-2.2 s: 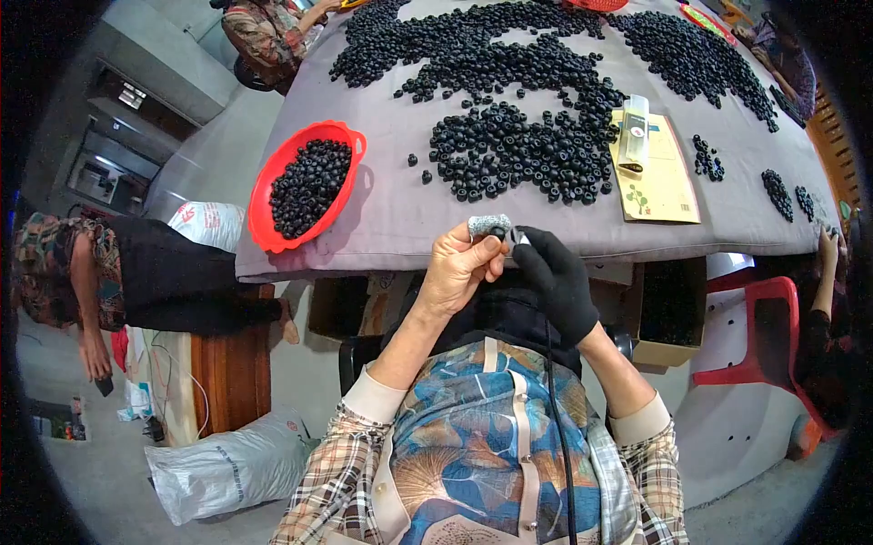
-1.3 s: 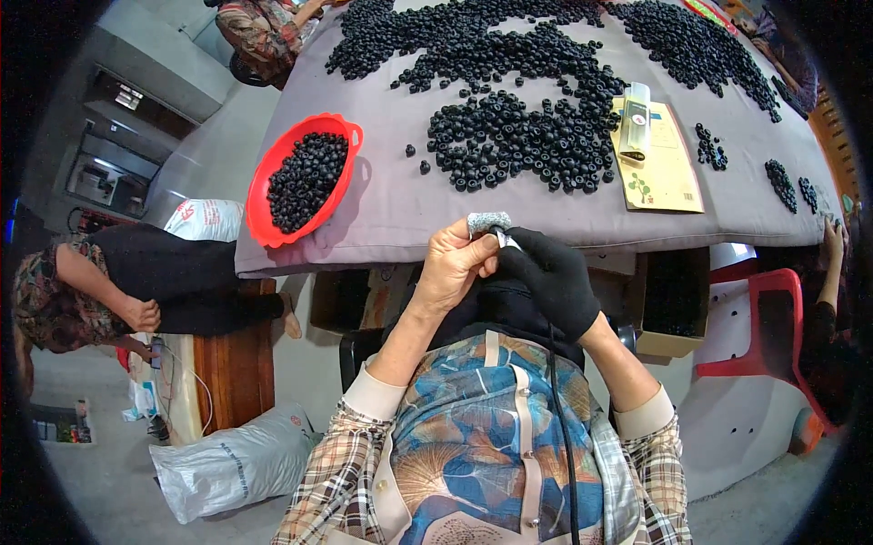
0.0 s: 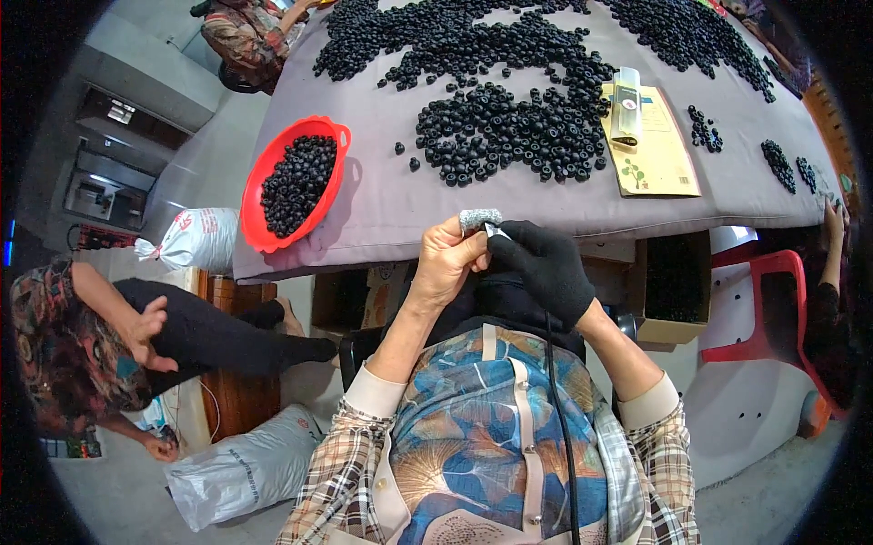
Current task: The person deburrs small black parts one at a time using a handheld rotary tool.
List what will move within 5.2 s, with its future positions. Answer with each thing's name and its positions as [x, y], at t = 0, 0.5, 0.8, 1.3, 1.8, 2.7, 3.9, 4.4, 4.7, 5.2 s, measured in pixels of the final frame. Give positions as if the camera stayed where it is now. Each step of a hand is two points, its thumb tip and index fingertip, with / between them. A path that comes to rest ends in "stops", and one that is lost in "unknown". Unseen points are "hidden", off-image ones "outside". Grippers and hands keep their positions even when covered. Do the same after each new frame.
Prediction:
small silver deburring tool: [495, 232] [498, 230] [494, 230] [493, 233] [493, 232] [497, 233] [500, 227] [494, 230] [512, 215] [516, 223]
small black ring-shaped part: [415, 163] [415, 163] [415, 163] [415, 163] [415, 163] [415, 163] [415, 163] [409, 155] [450, 196] hidden
right hand: [497, 259]/[491, 243] [503, 241]/[497, 237] [502, 245]/[494, 232] [499, 248]/[491, 236] [496, 250]/[491, 237] [504, 247]/[498, 233] [502, 239]/[503, 230] [494, 247]/[496, 230] [509, 229]/[510, 214] [503, 241]/[498, 218]

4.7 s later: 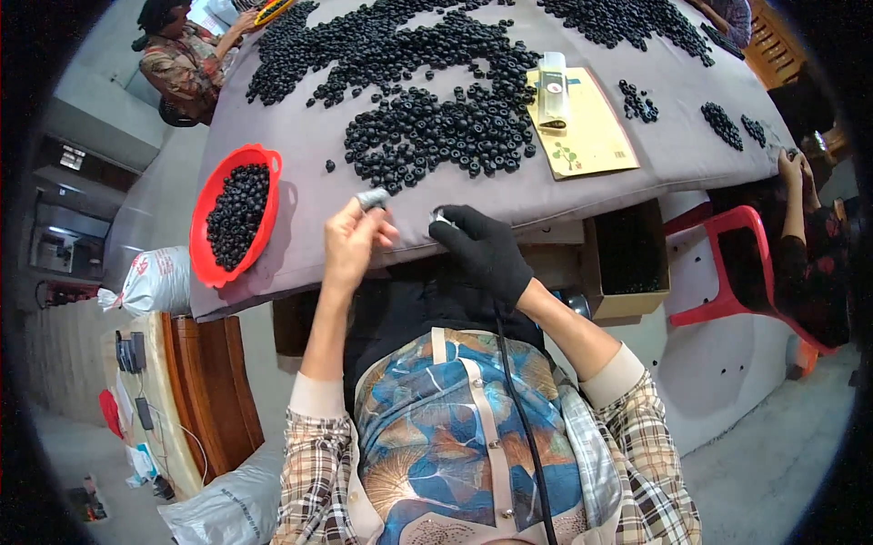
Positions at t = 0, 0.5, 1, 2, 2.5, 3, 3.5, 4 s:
small silver deburring tool: [441, 217] [445, 224] [444, 225] [430, 231] [422, 251] [419, 252] stops
small black ring-shaped part: [378, 208] hidden hidden [413, 239] [405, 246] [405, 250] stops
left hand: [380, 209]/[387, 196] [439, 256]/[440, 244] [426, 247]/[438, 237] [411, 244]/[420, 235] [408, 251]/[415, 238] [410, 254]/[416, 239] stops
right hand: [439, 232]/[440, 216] [433, 245]/[427, 222] [431, 235]/[435, 238] [435, 248]/[427, 238] [426, 267]/[417, 245] [423, 270]/[417, 260] stops

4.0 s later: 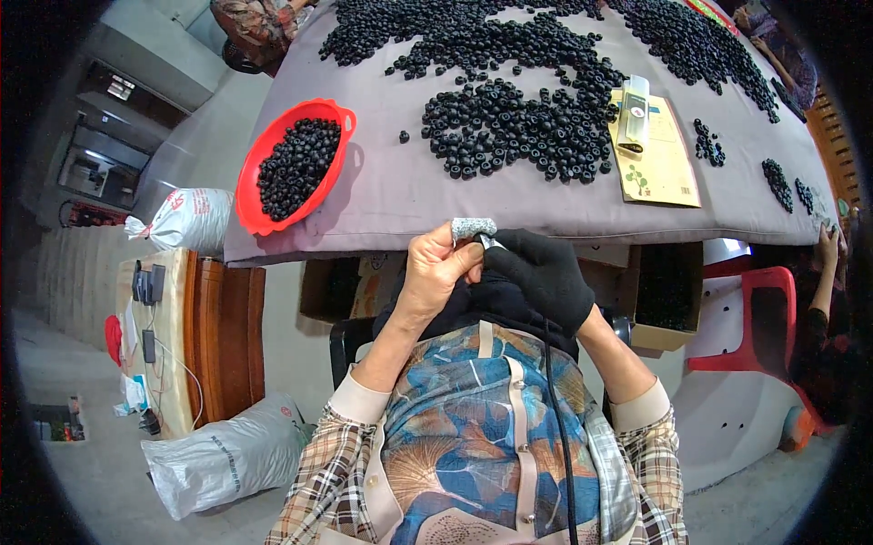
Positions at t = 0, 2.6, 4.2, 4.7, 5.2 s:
small silver deburring tool: [490, 243] [494, 241] [494, 241] [495, 235] [535, 225]
right hand: [493, 257]/[487, 247] [498, 258]/[491, 244] [498, 255]/[492, 250] [497, 252]/[492, 245] [508, 243]/[514, 213]

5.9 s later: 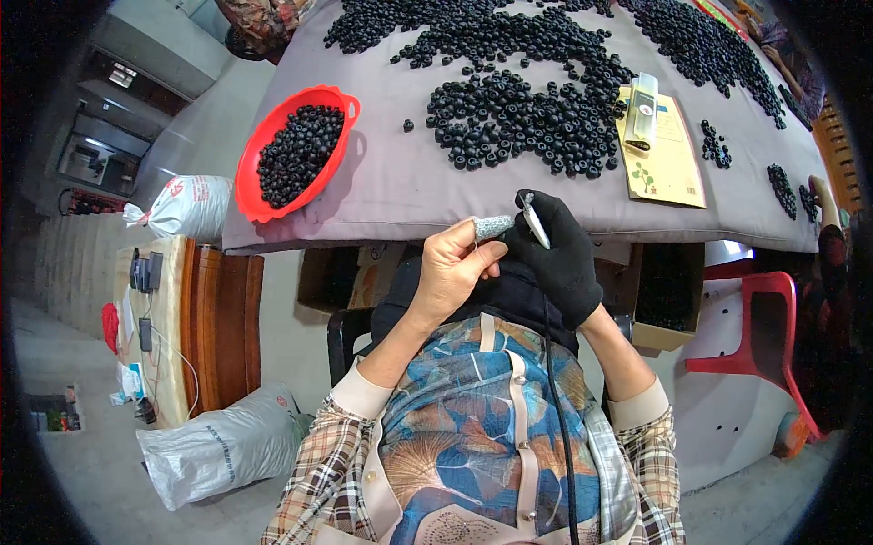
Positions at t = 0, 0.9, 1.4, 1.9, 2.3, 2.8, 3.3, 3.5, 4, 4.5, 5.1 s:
small silver deburring tool: [535, 223] [509, 219] [497, 231] [497, 231] [496, 229] [497, 232] [496, 232] [498, 229] [502, 226] [501, 226] [509, 217]
small black ring-shaped part: [502, 237] [483, 219] [483, 220] [483, 219] [482, 221] [482, 220] [483, 221] [482, 222] hidden hidden hidden
small black ring-shaped part: [408, 125] [408, 125] [408, 125] [408, 125] [408, 125] [408, 125] [408, 125] [408, 125] [408, 125] [410, 124] [470, 184]
left hand: [503, 244]/[508, 236] [481, 225]/[491, 210] [481, 225]/[491, 211] [480, 224]/[491, 212] [482, 225]/[492, 218] [473, 222]/[488, 215] [474, 225]/[489, 215] [473, 225]/[487, 217] [294, 137]/[289, 129] [406, 132]/[413, 118] [459, 180]/[475, 175]
right hand: [514, 236]/[525, 199] [509, 236]/[505, 226] [502, 246]/[493, 233] [502, 246]/[492, 226] [498, 250]/[491, 229] [500, 248]/[492, 231] [501, 248]/[493, 230] [499, 249]/[494, 229] [504, 235]/[501, 223] [506, 237]/[504, 223] [510, 229]/[508, 218]

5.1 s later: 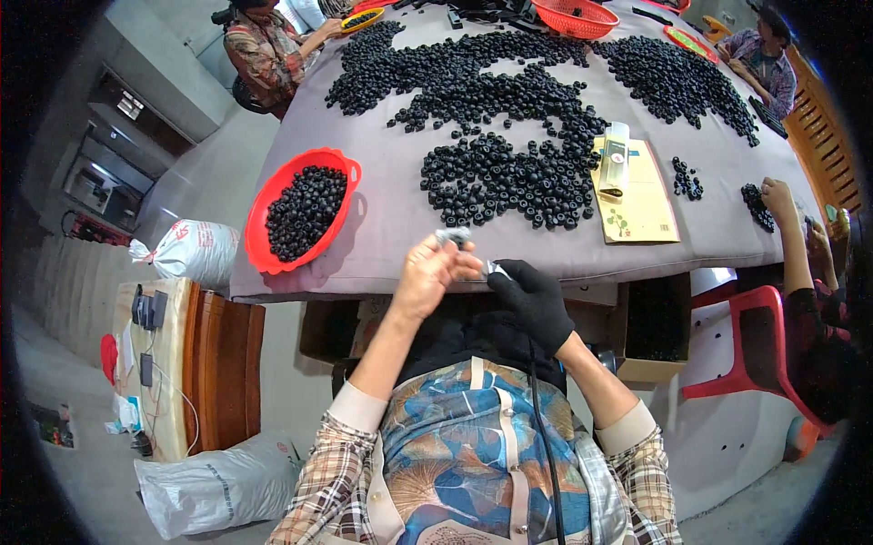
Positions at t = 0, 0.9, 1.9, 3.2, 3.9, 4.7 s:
small black ring-shaped part: [458, 243] [482, 264] [476, 271] hidden [472, 272] [397, 237]
left hand: [449, 239]/[463, 234] [480, 266]/[487, 260] [476, 275]/[483, 263] unknown
right hand: [495, 281]/[494, 271] [492, 286]/[489, 278] [489, 299]/[486, 273] [481, 328]/[479, 291] [488, 301]/[481, 283] [493, 285]/[492, 275]

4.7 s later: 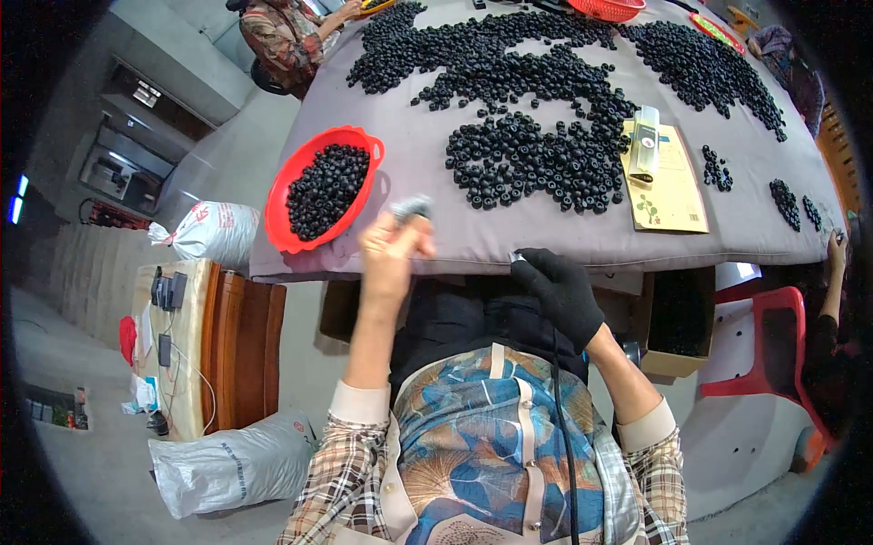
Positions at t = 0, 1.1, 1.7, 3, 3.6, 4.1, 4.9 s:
small silver deburring tool: [517, 256] [508, 261] [545, 236] [518, 256] stops
small black ring-shaped part: hidden [494, 203] [519, 245] [505, 245] [504, 248] stops
left hand: [420, 220]/[424, 205] [492, 211]/[492, 196] [513, 249]/[525, 237] [501, 252]/[509, 245] [504, 252]/[512, 242] [504, 257]/[513, 247] [508, 258]/[516, 250]
right hand: [518, 268]/[518, 258] [513, 272]/[512, 263] [536, 246]/[535, 243] [521, 269]/[514, 259] [520, 272]/[513, 254] [515, 281]/[510, 258] [513, 292]/[511, 269]

